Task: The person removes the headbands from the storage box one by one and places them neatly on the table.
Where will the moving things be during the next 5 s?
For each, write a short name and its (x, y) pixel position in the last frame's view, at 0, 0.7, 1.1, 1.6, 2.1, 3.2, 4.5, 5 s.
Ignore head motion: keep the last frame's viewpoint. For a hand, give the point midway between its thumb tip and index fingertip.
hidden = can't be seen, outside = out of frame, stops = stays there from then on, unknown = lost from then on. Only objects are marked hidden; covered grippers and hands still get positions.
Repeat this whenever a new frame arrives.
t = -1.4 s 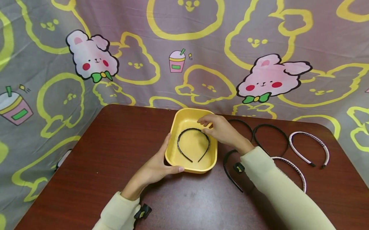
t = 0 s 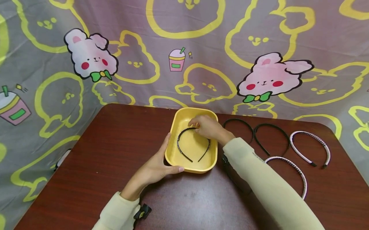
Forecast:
black headband with blue beads: (193, 144) (193, 144) (193, 145) (193, 145) (192, 144) (193, 135) (224, 142) (249, 150)
right hand: (192, 129) (193, 130) (195, 129) (194, 128) (192, 127) (195, 118) (224, 120) (249, 129)

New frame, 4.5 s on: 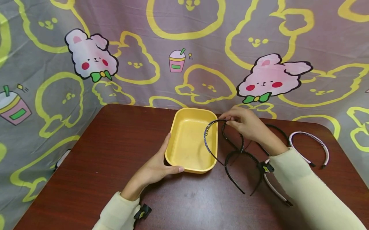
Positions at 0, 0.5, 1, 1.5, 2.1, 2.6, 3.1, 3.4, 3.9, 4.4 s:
black headband with blue beads: (224, 142) (248, 151) (274, 160) (297, 171) (320, 183) (328, 189) (329, 190) (330, 191) (329, 190) hidden
right hand: (224, 121) (248, 129) (274, 139) (295, 149) (315, 160) (322, 166) stops

